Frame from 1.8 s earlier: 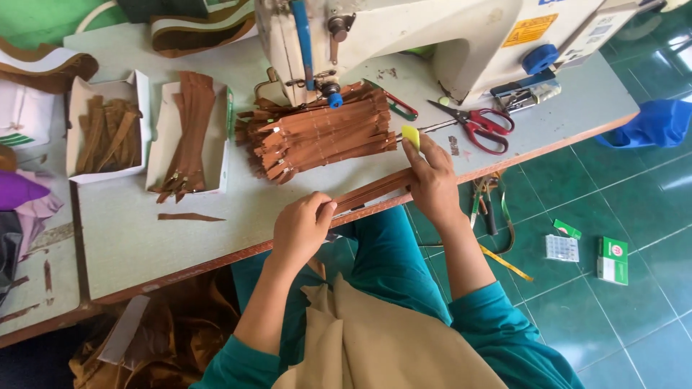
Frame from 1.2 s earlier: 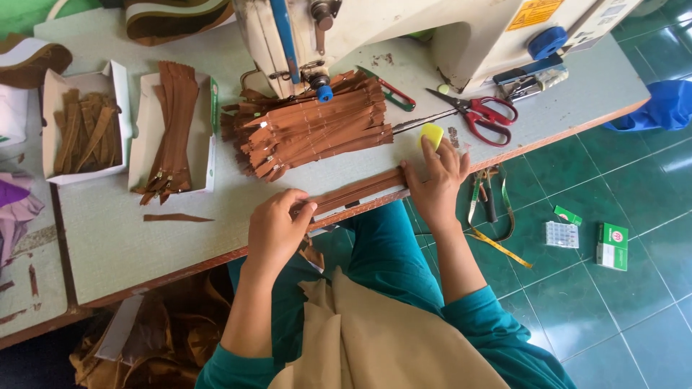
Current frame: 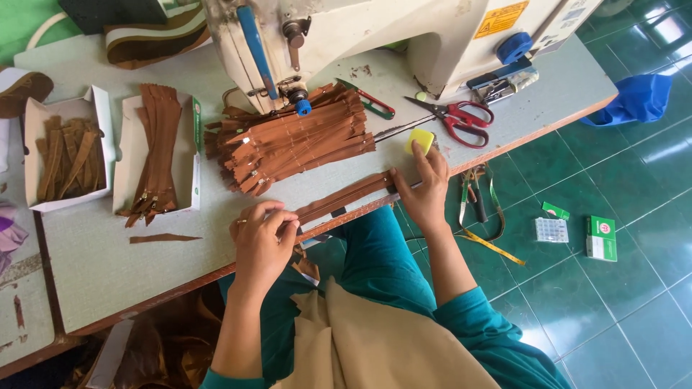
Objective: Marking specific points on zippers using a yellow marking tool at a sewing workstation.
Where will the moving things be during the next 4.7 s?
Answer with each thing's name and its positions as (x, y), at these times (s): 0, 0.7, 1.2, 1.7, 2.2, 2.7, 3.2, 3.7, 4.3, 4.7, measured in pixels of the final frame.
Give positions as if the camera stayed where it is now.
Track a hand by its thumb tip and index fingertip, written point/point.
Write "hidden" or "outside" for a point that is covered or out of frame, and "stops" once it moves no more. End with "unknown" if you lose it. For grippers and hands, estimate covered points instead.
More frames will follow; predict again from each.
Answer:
yellow tailor's chalk: (421, 142) (420, 138) (419, 136) (421, 135) (422, 134) (387, 169) (390, 170) (385, 178) (389, 150) (389, 150)
brown zipper: (337, 199) (335, 201) (326, 204) (321, 205) (321, 205) (321, 205) (322, 205) (322, 205) (323, 204) (337, 194)
left hand: (295, 224)/(295, 219) (287, 220)/(282, 212) (380, 182)/(379, 180) (378, 184)/(378, 179) (377, 183)/(376, 179) (378, 183)/(377, 178) (377, 183)/(378, 179) (378, 180)/(377, 181) (377, 181)/(378, 181) (323, 201)/(327, 199)
right hand: (394, 170)/(414, 142) (395, 170)/(413, 138) (393, 167)/(412, 136) (393, 171)/(414, 136) (398, 167)/(415, 136) (389, 177)/(384, 160) (396, 177)/(393, 160) (392, 188)/(388, 173) (394, 159)/(395, 137) (395, 161)/(396, 138)

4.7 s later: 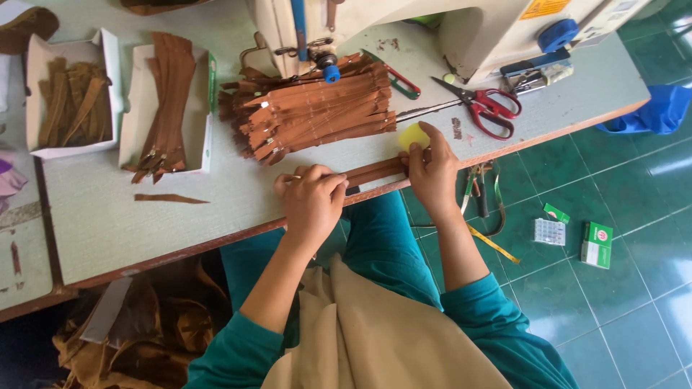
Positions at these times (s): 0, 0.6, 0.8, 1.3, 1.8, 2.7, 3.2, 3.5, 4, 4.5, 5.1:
yellow tailor's chalk: (413, 136) (412, 139) (397, 147) (363, 169) (363, 165) (367, 183) (369, 180) (360, 167) (372, 155) (377, 153) (345, 171)
brown zipper: (355, 176) (354, 177) (354, 177) (350, 177) (350, 178) (350, 178) (349, 176) (347, 179) (351, 178) (351, 179) (338, 181)
left hand: (339, 182)/(343, 181) (337, 193)/(350, 183) (336, 193)/(351, 182) (337, 196)/(353, 181) (338, 195)/(353, 181) (339, 194)/(354, 182) (339, 194)/(354, 182) (339, 194)/(354, 180) (339, 194)/(355, 180) (327, 195)/(341, 187) (326, 197)/(338, 188)
right hand: (418, 148)/(423, 125) (416, 150)/(420, 126) (404, 156)/(408, 132) (367, 177)/(367, 157) (367, 174)/(367, 157) (370, 191)/(370, 174) (374, 187)/(375, 170) (364, 176)/(364, 158) (379, 164)/(381, 145) (380, 160)/(384, 140) (351, 180)/(349, 162)

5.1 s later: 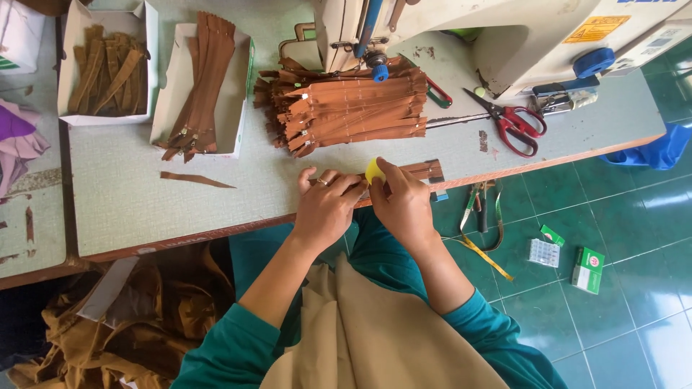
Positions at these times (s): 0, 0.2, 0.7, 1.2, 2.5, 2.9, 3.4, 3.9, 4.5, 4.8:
yellow tailor's chalk: (374, 171) (370, 167) (379, 182) (378, 184) (411, 151) (405, 153) (405, 156) (404, 155) (344, 176) (340, 175)
brown zipper: (363, 179) (362, 180) (366, 178) (366, 177) (374, 179) (374, 180) (363, 183) (357, 183) (331, 184) (329, 185)
left hand: (349, 194)/(364, 187) (349, 197)/(364, 190) (352, 194)/(365, 187) (352, 193)/(365, 188) (350, 191)/(366, 187) (346, 193)/(361, 188) (320, 190)/(323, 183) (326, 190)/(331, 187) stops
right hand: (379, 180)/(379, 162) (376, 176)/(377, 158) (383, 191)/(385, 173) (382, 193)/(384, 175) (415, 160)/(425, 133) (410, 163)/(417, 141) (406, 167)/(414, 144) (410, 165)/(415, 144) (346, 185)/(350, 165) (344, 182)/(347, 164)

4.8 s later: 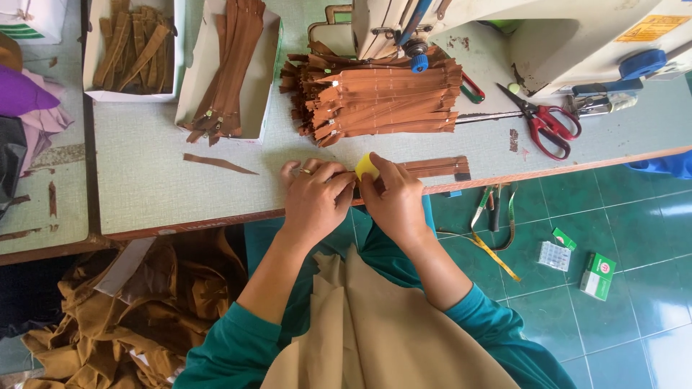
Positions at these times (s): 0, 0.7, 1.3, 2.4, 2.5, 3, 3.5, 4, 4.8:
yellow tailor's chalk: (365, 166) (370, 181) (370, 181) (469, 161) (473, 157) (484, 141) (509, 144) (498, 145) (506, 146)
brown zipper: (356, 177) (386, 173) (386, 172) (389, 189) (387, 188) (396, 177) (402, 178) stops
left hand: (351, 178)/(356, 177) (353, 177)/(353, 178) (352, 179)/(353, 180) (358, 202)/(356, 190) (356, 199)/(356, 190) (356, 179)/(349, 183) (357, 175)/(342, 153) (366, 180)/(344, 149) (360, 181)/(341, 154)
right hand: (369, 174)/(373, 156) (374, 189)/(378, 170) (374, 188)/(377, 168) (457, 182)/(460, 173) (462, 175)/(465, 167) (462, 164)/(471, 145) (477, 160)/(498, 143) (464, 164)/(486, 146) (474, 163)/(496, 146)

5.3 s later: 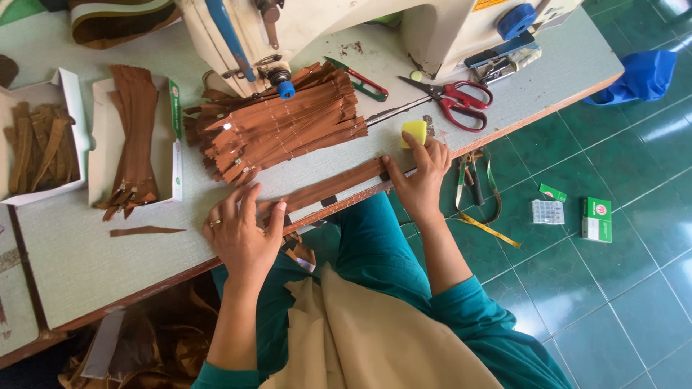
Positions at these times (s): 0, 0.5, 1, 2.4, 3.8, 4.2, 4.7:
yellow tailor's chalk: (414, 133) (412, 134) (411, 134) (370, 154) (380, 136) (381, 137) (363, 154)
brown zipper: (323, 189) (323, 189) (316, 193) (314, 194) (308, 196) (336, 181) (331, 184)
left hand: (283, 204)/(258, 186) (285, 201)/(256, 183) (374, 167)/(372, 163) (374, 170)/(371, 172) (362, 174)/(364, 171) (328, 188)/(331, 183) (324, 188)/(325, 184)
right hand: (386, 157)/(405, 135) (388, 156)/(403, 137) (387, 156)/(400, 137) (377, 161)/(371, 142) (388, 144)/(386, 122) (386, 145)/(386, 122) (368, 159)/(369, 136)

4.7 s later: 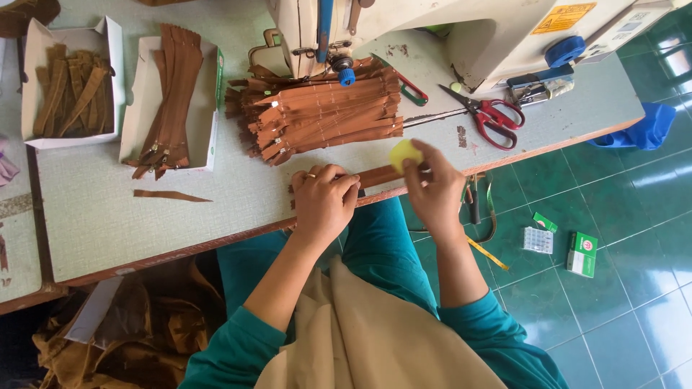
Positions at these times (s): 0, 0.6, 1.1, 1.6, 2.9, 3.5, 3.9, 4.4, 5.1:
yellow tailor's chalk: (404, 155) (366, 170) (377, 179) (369, 183) (382, 152) (355, 175) (348, 170) (356, 186) (358, 157)
brown zipper: (363, 179) (358, 180) (362, 179) (360, 178) (354, 182) (344, 182) (342, 182) (345, 181) (348, 182)
left hand: (355, 183)/(357, 179) (358, 183)/(359, 182) (360, 183)/(359, 181) (360, 182)/(358, 181) (337, 187)/(343, 185) stops
right hand: (408, 160)/(414, 139) (371, 180)/(372, 163) (381, 188)/(384, 172) (373, 192)/(376, 177) (387, 159)/(389, 138) (359, 181)/(358, 163) (354, 176)/(354, 162) (359, 193)/(361, 179) (363, 161)/(366, 143)

